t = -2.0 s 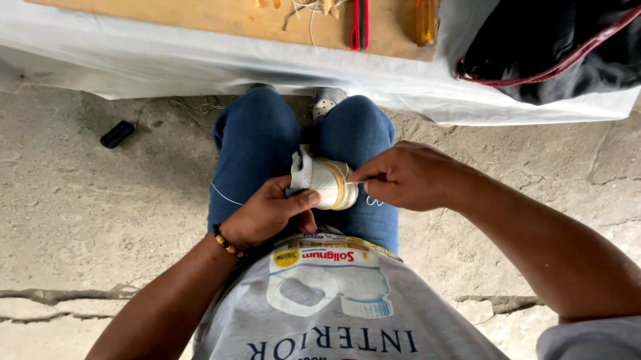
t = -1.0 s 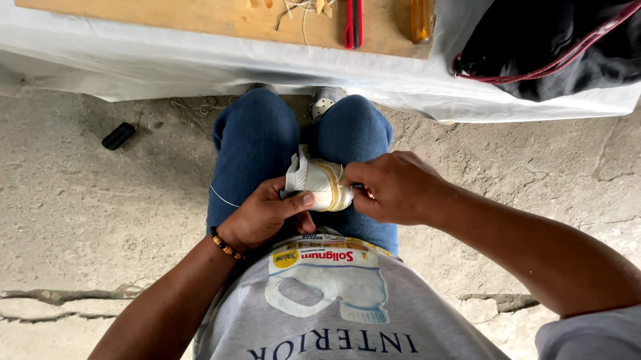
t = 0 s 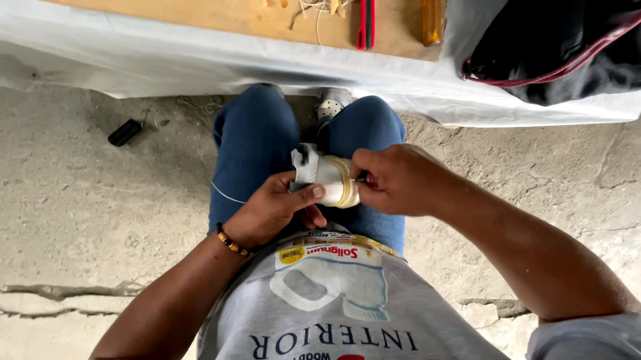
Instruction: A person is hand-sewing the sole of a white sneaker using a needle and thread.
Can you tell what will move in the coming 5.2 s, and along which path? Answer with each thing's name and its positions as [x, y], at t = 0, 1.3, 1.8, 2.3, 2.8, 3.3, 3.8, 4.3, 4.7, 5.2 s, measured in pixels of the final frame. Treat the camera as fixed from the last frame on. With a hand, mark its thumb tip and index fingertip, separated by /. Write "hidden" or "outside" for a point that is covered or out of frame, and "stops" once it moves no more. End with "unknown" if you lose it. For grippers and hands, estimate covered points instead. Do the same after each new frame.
sewing awl with red and black handle: [365, 179] [377, 176] [376, 179] [393, 179] [377, 182] [406, 213] [371, 186] [382, 181] [388, 192] [381, 188]
white sewing thread: [226, 196] [241, 170] [237, 171] [378, 182] [365, 164] [377, 183] [361, 165] [363, 171] [378, 164] [378, 164]
left hand: [324, 191]/[325, 193] [318, 189]/[337, 176] [318, 185]/[325, 184] [321, 188]/[302, 198] [302, 188]/[312, 182] [294, 188]/[296, 190] [288, 184]/[276, 193] [252, 179]/[249, 173] [316, 193]/[317, 197] [317, 197]/[318, 200]
right hand: [359, 184]/[360, 179] [372, 180]/[377, 173] [369, 186]/[374, 179] [364, 190]/[401, 179] [381, 169]/[374, 174] [389, 218]/[383, 225] [333, 200]/[358, 159] [368, 185]/[360, 166] [374, 193]/[363, 178] [374, 188]/[359, 181]

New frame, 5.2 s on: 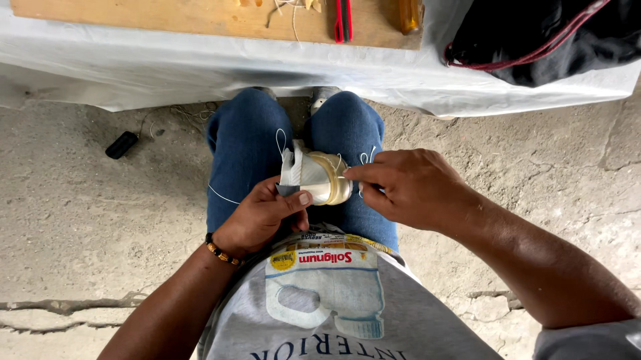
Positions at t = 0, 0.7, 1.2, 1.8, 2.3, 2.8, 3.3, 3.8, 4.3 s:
sewing awl with red and black handle: [371, 182] [361, 174] [359, 179] [386, 166] [378, 168] [367, 174] [368, 172] [392, 168] [406, 156]
white sewing thread: [366, 157] [366, 157] [366, 157] [269, 167] [254, 181] [228, 169] [232, 168] [370, 172] [366, 157]
left hand: [308, 195]/[309, 198] [310, 199]/[312, 201] [314, 201]/[315, 200] [257, 181]/[255, 158] [234, 176]/[243, 181] [303, 187]/[302, 194] [307, 189]/[299, 194] [299, 194]/[302, 192] [282, 186]/[283, 186]
right hand: [364, 182]/[348, 176] [359, 179]/[345, 176] [350, 182]/[349, 176] [372, 174]/[371, 164] [368, 175]/[367, 163] [361, 182]/[365, 172] [356, 178]/[365, 168] [356, 173]/[396, 169] [416, 125]/[391, 140]

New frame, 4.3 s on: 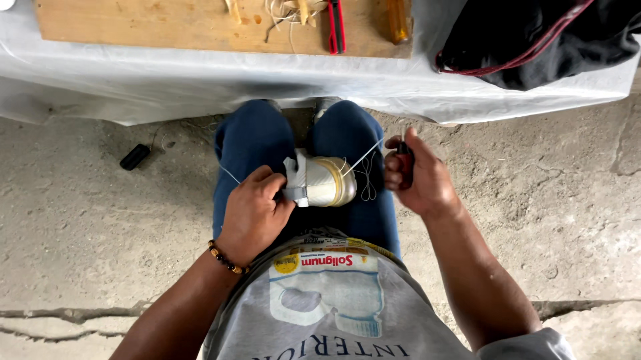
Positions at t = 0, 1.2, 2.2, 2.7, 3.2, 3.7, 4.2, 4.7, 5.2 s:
white sneaker with tan sole: [320, 181] [298, 186] [298, 186] [298, 186] [300, 185] [312, 181] stops
sewing awl with red and black handle: [404, 160] hidden [352, 173] [369, 181] [370, 183] [370, 185] [360, 183] stops
white sewing thread: [364, 162] [343, 177] [337, 175] [337, 175] [360, 163] [350, 169] [347, 171] [342, 173] [344, 175]
left hand: [283, 191]/[284, 191] [200, 176]/[195, 162] [243, 175]/[246, 159] [246, 174]/[247, 159] [257, 199]/[271, 168] [274, 191]/[285, 171] [277, 189]/[283, 177] [239, 187]/[223, 211] [223, 185]/[214, 207]
right hand: [412, 130]/[388, 145] [339, 167]/[336, 159] [348, 182]/[339, 166] [364, 184]/[345, 185] [640, 183]/[608, 185] [364, 169]/[366, 188] [317, 191]/[353, 177] [315, 191]/[350, 182] [320, 188]/[352, 183]

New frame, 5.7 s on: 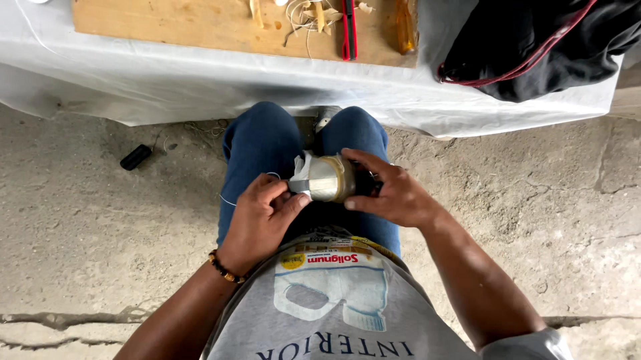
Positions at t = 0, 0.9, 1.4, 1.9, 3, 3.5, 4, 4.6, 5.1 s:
sewing awl with red and black handle: [369, 183] [389, 200] [383, 192] [381, 186] [364, 190] [372, 182] [366, 181] [357, 186] [375, 172]
white sewing thread: [228, 200] [240, 197] [240, 197] [240, 197] [240, 197] [240, 197] [240, 197] [240, 197] [278, 179]
left hand: [304, 197]/[293, 194] [328, 188]/[333, 186] [327, 195]/[331, 187] [325, 198]/[330, 189] [326, 200]/[331, 193] [324, 201]/[330, 191] [328, 199]/[332, 189] [330, 196]/[332, 187] [267, 180]/[262, 163]
right hand: [346, 203]/[344, 150] [381, 203]/[366, 184] [372, 192]/[358, 178] [374, 185]/[353, 177] [365, 186]/[350, 187] [373, 184]/[356, 182] [362, 184]/[357, 184] [349, 191]/[348, 187] [364, 181]/[363, 172]

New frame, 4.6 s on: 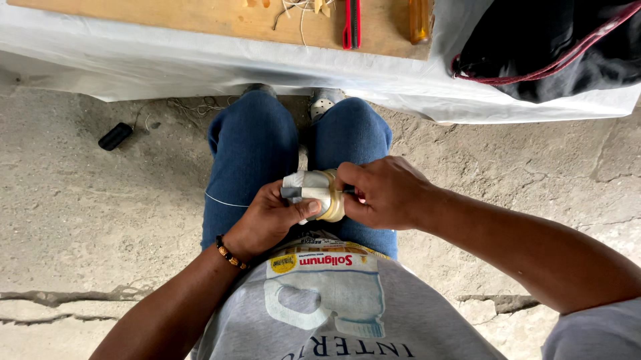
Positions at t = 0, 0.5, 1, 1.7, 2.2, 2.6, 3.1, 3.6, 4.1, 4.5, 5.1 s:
white sneaker with tan sole: [314, 194] [318, 189] [327, 174] [333, 176] [332, 177] [332, 175] [329, 171] stops
sewing awl with red and black handle: [354, 192] [375, 179] [388, 168] [380, 171] [373, 173] [380, 168] [399, 163] [390, 191] [402, 192] [381, 179] [409, 146]
white sewing thread: [225, 203] [267, 181] [221, 162] [222, 172] [235, 173] [237, 172] [359, 162] [369, 166] [373, 166] [362, 154] [368, 142]
left hand: [324, 202]/[327, 191] [254, 186]/[249, 166] [283, 185]/[290, 168] [301, 183]/[312, 177] [326, 185]/[347, 171] [312, 185]/[317, 193] [298, 187]/[311, 179] [292, 183]/[304, 174] [295, 181]/[299, 179] [298, 185]/[294, 191] [290, 183]/[289, 181]
right hand: [345, 196]/[344, 192] [363, 188]/[362, 178] [373, 177]/[371, 164] [376, 178]/[381, 169] [366, 179]/[371, 168] [361, 176]/[378, 163] [369, 156]/[397, 167] [389, 179]/[378, 193] [385, 195]/[380, 182] [374, 148]/[368, 155] [388, 145]/[389, 145]

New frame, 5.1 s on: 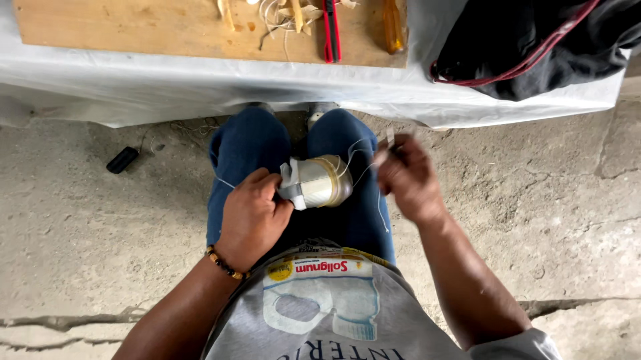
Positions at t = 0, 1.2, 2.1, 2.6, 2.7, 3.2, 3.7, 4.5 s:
white sneaker with tan sole: [317, 182] [307, 187] [310, 186] [312, 183] [313, 181] [309, 183] [307, 183] [304, 185]
sewing awl with red and black handle: [395, 153] [354, 178] [510, 193] [369, 176] [378, 195] [354, 185] [351, 183] [421, 170]
white sewing thread: [356, 152] [336, 179] [345, 173] [342, 172] [348, 170] [343, 173] [340, 172] [353, 156]
left hand: [284, 196]/[282, 194] [263, 197]/[261, 191] [268, 200]/[270, 189] [276, 195]/[287, 177] [278, 191]/[287, 172] [274, 193]/[283, 174] [243, 188]/[230, 209] [283, 215]/[269, 205]
right hand: [374, 153]/[377, 154] [346, 182]/[339, 173] [555, 175]/[502, 155] [358, 168]/[350, 162] [371, 170]/[351, 151] [310, 196]/[348, 174] [312, 193]/[347, 181] [391, 159]/[398, 149]

